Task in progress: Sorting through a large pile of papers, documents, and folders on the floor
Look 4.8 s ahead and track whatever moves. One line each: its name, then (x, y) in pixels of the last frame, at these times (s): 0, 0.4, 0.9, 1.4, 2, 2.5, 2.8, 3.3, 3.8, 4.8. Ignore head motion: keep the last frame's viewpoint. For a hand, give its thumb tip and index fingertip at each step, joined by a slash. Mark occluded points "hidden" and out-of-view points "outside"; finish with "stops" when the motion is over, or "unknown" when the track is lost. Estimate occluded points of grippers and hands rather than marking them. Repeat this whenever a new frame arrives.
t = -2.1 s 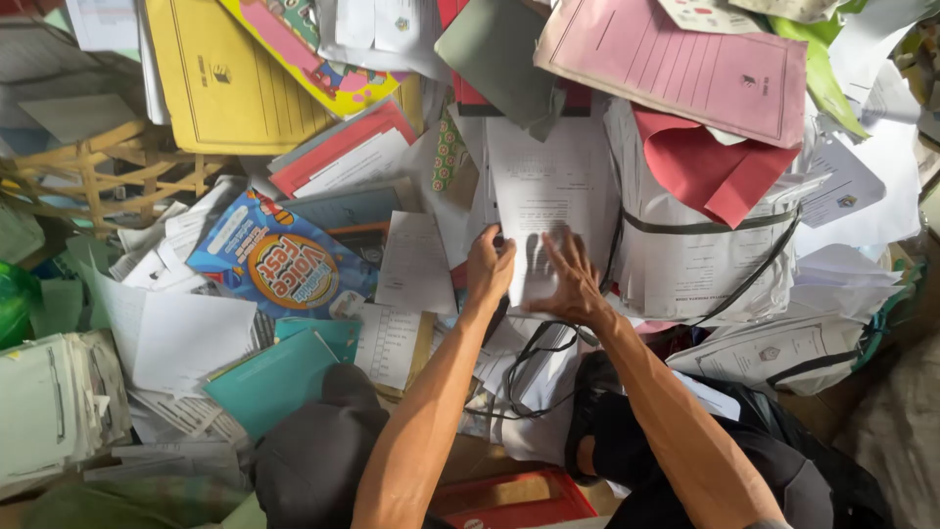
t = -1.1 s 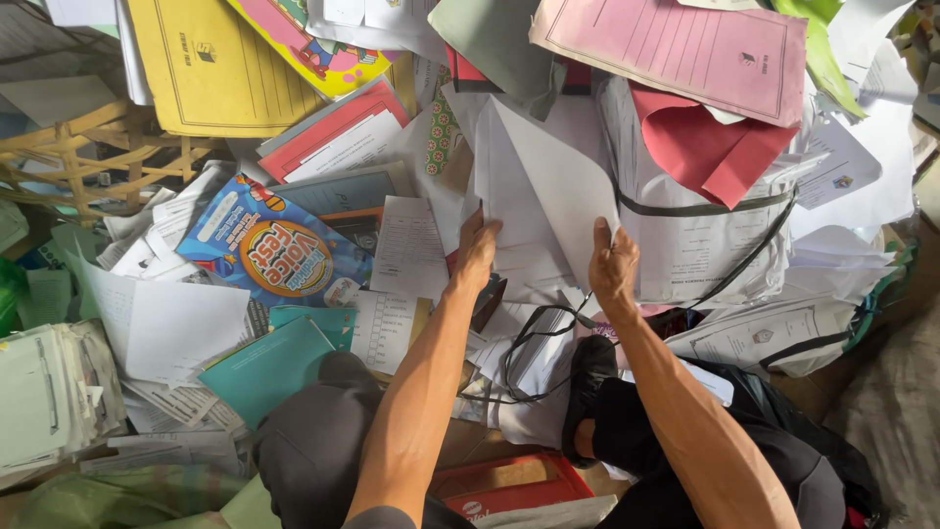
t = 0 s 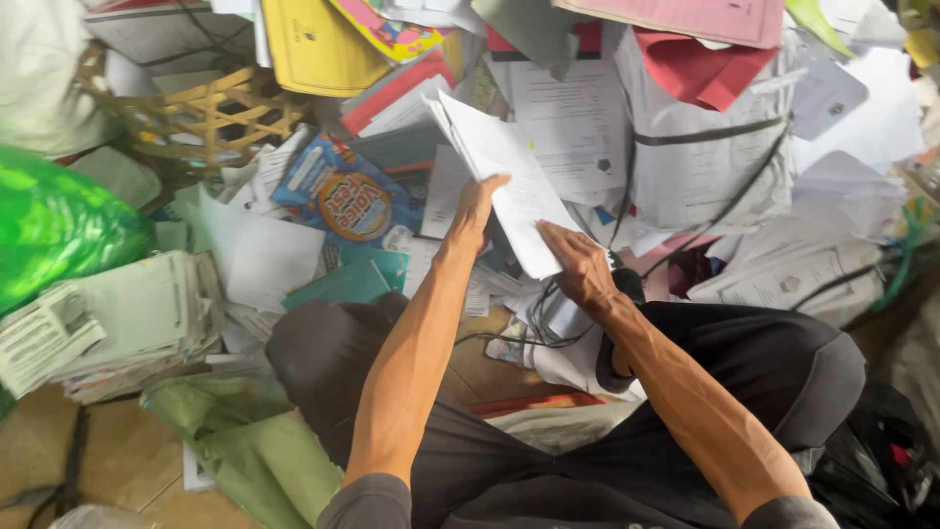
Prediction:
stack of white documents: (507, 184) (477, 202) (495, 185) (502, 193) (497, 192) (498, 192) (499, 192) (501, 187) (497, 194) (477, 267)
bundle of white sheets and yellow flyers: hidden hidden hidden hidden hidden hidden hidden hidden (435, 163) (366, 207)
left hand: (508, 175)/(493, 173) (487, 217)/(473, 222) (489, 238)/(480, 194) (447, 231)/(452, 219) (446, 218)/(470, 208) (473, 228)/(467, 204) (462, 220)/(460, 196) (474, 221)/(468, 195) (471, 233)/(458, 222) (331, 186)/(328, 179)
right hand: (554, 252)/(536, 224) (480, 216)/(489, 187) (493, 209)/(489, 193) (502, 220)/(508, 167) (469, 244)/(486, 191) (479, 250)/(485, 192) (491, 238)/(489, 186) (469, 247)/(485, 186) (488, 248)/(482, 200) (488, 295)/(477, 262)

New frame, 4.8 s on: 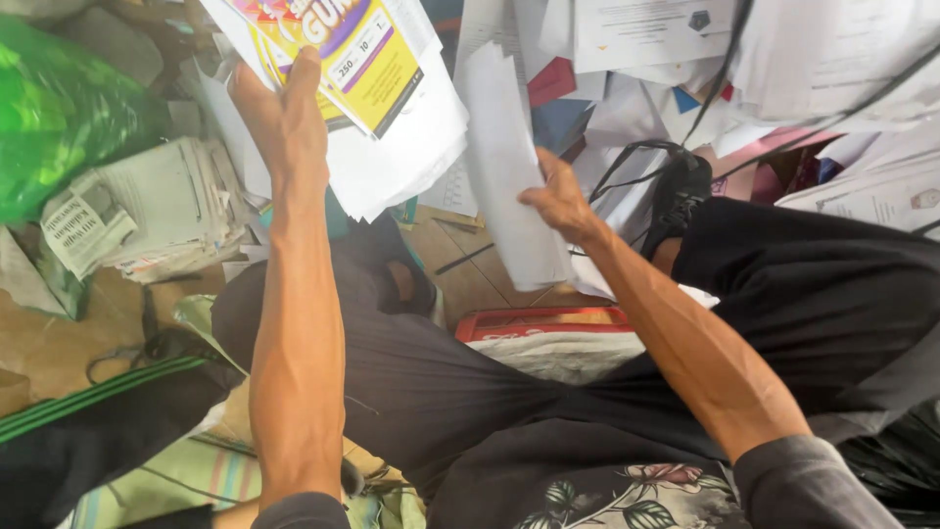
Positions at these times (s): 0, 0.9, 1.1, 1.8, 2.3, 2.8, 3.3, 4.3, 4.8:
stack of white documents: (510, 169) (503, 239) (508, 272) (510, 325) (497, 343) stops
bundle of white sheets and yellow flyers: (360, 88) (331, 146) (373, 136) (459, 164) (495, 221) (507, 239) (505, 263) (496, 292) (491, 304)
yellow Kredit Guru flyer: (338, 44) (306, 110) (344, 99) (455, 137) (498, 200) (525, 212) (510, 242) (528, 265) (506, 296)
yellow Kredit Guru flyer: hidden hidden hidden hidden hidden (475, 188) (469, 215) (471, 239) (464, 251)
left hand: (307, 59)/(302, 47) (325, 137)/(303, 117) (370, 118)/(350, 109) (449, 150)/(438, 146) (488, 204)/(475, 212) (485, 239)/(481, 232) (491, 272)/(485, 253) (472, 289)/(471, 278) (459, 290)/(456, 296)
right hand: (522, 198)/(512, 154) (500, 245)/(500, 222) (501, 252)/(501, 230) (525, 255)/(526, 250) (495, 216)/(518, 197) (518, 226)/(533, 221) (504, 266)/(527, 242) (531, 268)/(528, 258) (513, 294)/(514, 284)

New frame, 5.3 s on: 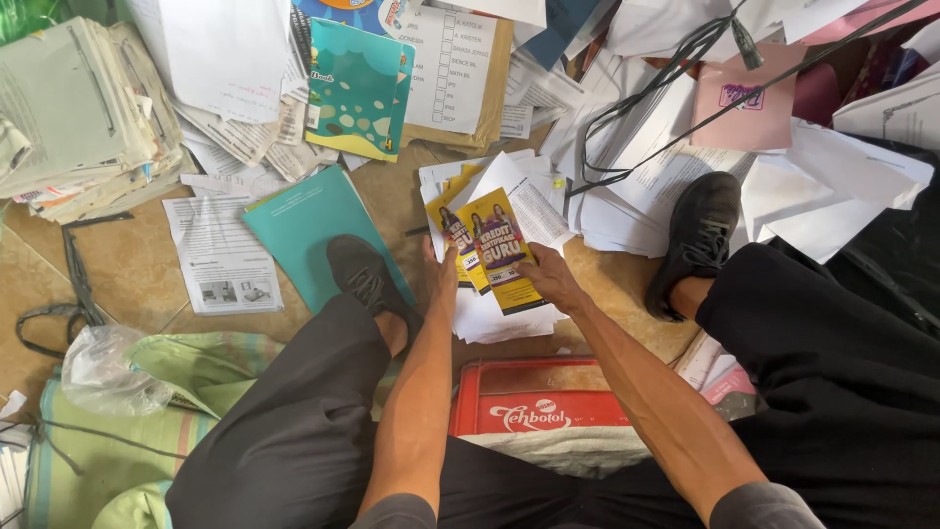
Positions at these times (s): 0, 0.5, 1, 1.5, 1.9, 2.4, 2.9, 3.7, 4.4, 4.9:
yellow Kredit Guru flyer: (501, 250) (494, 260) (508, 256) (588, 248) (604, 284) (604, 284) (604, 284) (604, 284) (604, 284) hidden
yellow Kredit Guru flyer: (460, 242) (459, 216) (459, 216) (459, 216) (459, 216) (465, 210) (486, 224) (526, 347) (640, 298) (598, 310)
white sheet with printed table: hidden hidden hidden (484, 263) (466, 281) (453, 290) (469, 294) (471, 192) (500, 276) (535, 253)
left hand: (456, 244)/(427, 237) (467, 231)/(466, 227) (478, 241)/(473, 229) (446, 243)/(448, 243) (422, 267)/(426, 268) (412, 281)/(414, 286) (426, 279)/(428, 282) (481, 250)/(480, 241) (454, 261)/(457, 273) (461, 257)/(469, 268)
right hand: (508, 267)/(508, 263) (504, 274)/(503, 275) (518, 260)/(518, 261) (598, 252)/(600, 244) (521, 257)/(528, 241) (503, 261)/(509, 246) (530, 221)/(530, 212) (586, 290)/(579, 271) (673, 289)/(679, 275) (567, 259)/(569, 247)

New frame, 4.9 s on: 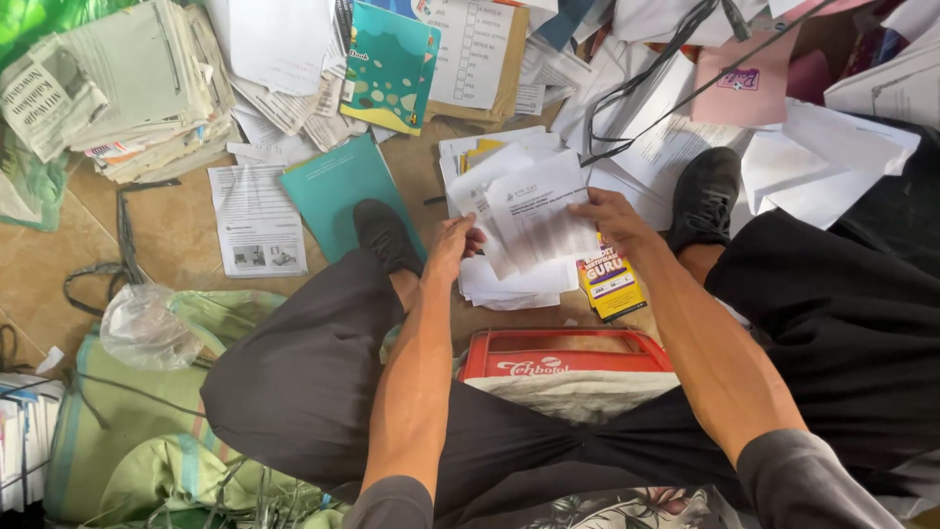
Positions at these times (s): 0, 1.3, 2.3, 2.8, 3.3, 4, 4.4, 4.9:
yellow Kredit Guru flyer: hidden (479, 198) (482, 199) (516, 184) (557, 222) (611, 209) (618, 238) (607, 254)
white sheet with printed table: (540, 210) (552, 218) (568, 212) (545, 203) (510, 178) (507, 203) (482, 225) (478, 214)
left hand: (471, 215)/(478, 228) (492, 245)/(459, 207) (491, 239)/(479, 206) (519, 229)/(512, 199) (497, 222)/(477, 185) (474, 234)/(476, 226) (467, 243)/(454, 238) (451, 235)/(441, 230)
right hand: (570, 212)/(572, 203) (562, 216)/(566, 209) (575, 210)/(580, 204) (547, 175)/(538, 179) (557, 214)/(561, 216) (624, 191)/(621, 183) (605, 224)/(633, 178) (606, 254)/(608, 242)

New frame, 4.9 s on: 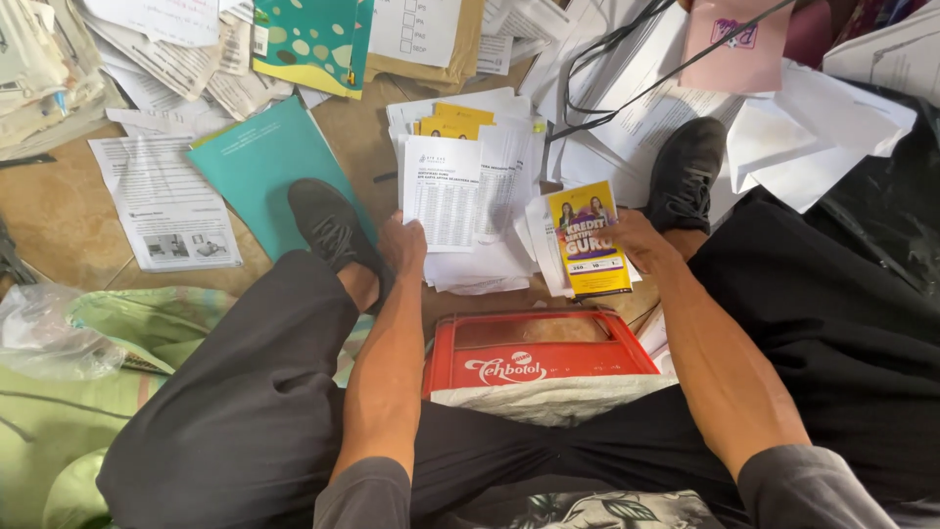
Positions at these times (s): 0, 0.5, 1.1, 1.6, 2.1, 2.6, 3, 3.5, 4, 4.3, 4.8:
yellow Kredit Guru flyer: (589, 240) (554, 220) (604, 246) (586, 261) stops
yellow Kredit Guru flyer: hidden (452, 184) (452, 184) (452, 184) (459, 189) (450, 198) (407, 203) (405, 214) (463, 233) (491, 236) (507, 246)
white sheet with printed table: (442, 194) (501, 219) (457, 219) (523, 237) (511, 223) (505, 228) (495, 230) (485, 272) hidden hidden hidden
white sheet with printed table: hidden hidden hidden hidden hidden hidden hidden (457, 188) (512, 193) (440, 202) hidden
left hand: (413, 223)/(402, 215) (510, 219)/(498, 211) (447, 220)/(432, 207) (466, 220)/(458, 215) (451, 225)/(426, 215) (442, 229)/(446, 224) (386, 231)/(386, 219) (391, 230)/(394, 223) (440, 246)/(444, 239) (443, 245)/(443, 229) (472, 255)/(453, 233)
right hand: (588, 243)/(591, 228) (564, 218)/(569, 197) (626, 238)/(622, 225) (545, 234)/(550, 217) (528, 228)/(539, 213) (530, 224)/(537, 213) (524, 233)/(532, 213) (460, 218)/(474, 188) (485, 221)/(497, 216) (506, 218)/(514, 217) (532, 239)/(539, 235)

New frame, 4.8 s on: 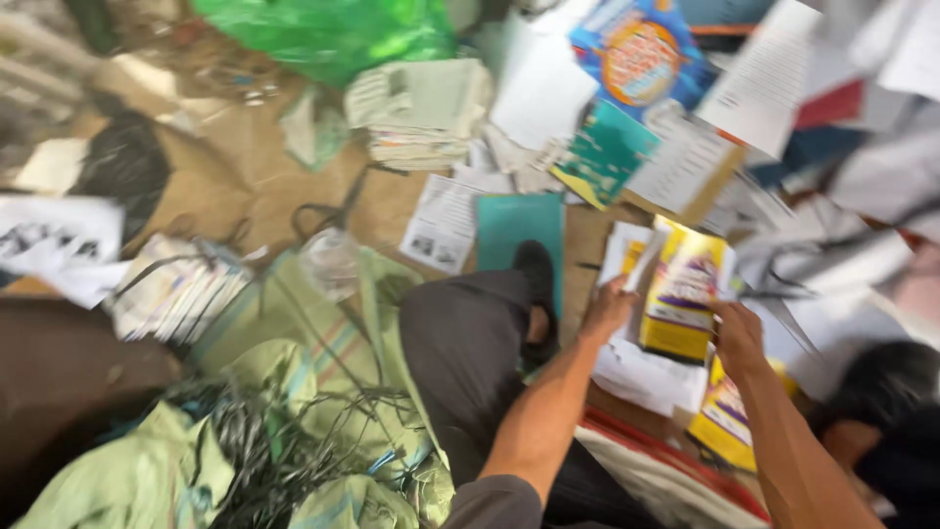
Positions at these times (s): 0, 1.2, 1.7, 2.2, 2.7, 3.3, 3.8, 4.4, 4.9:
yellow Kredit Guru flyer: (683, 291) (724, 370) stops
yellow Kredit Guru flyer: hidden (630, 224) (631, 246) (629, 258) (631, 265) (614, 245) (649, 274) (663, 280) (655, 284)
white sheet with printed table: hidden (661, 265) (672, 284) (675, 291) (685, 286) (682, 317) hidden hidden hidden
left hand: (643, 293)/(632, 277) (625, 268)/(630, 260) (634, 265)/(637, 269) (633, 275)/(635, 276) (627, 269)/(630, 266) (598, 247)/(604, 247) (640, 264)/(643, 266) (646, 269)/(650, 266) (637, 275)/(639, 274)
right hand: (704, 301)/(710, 303) (703, 294)/(716, 295) (691, 296)/(702, 290) (698, 306)/(711, 294) (706, 303)/(719, 299) (716, 332)/(735, 323) (670, 289)/(694, 283) (670, 291)/(679, 293) (666, 294)/(674, 300)

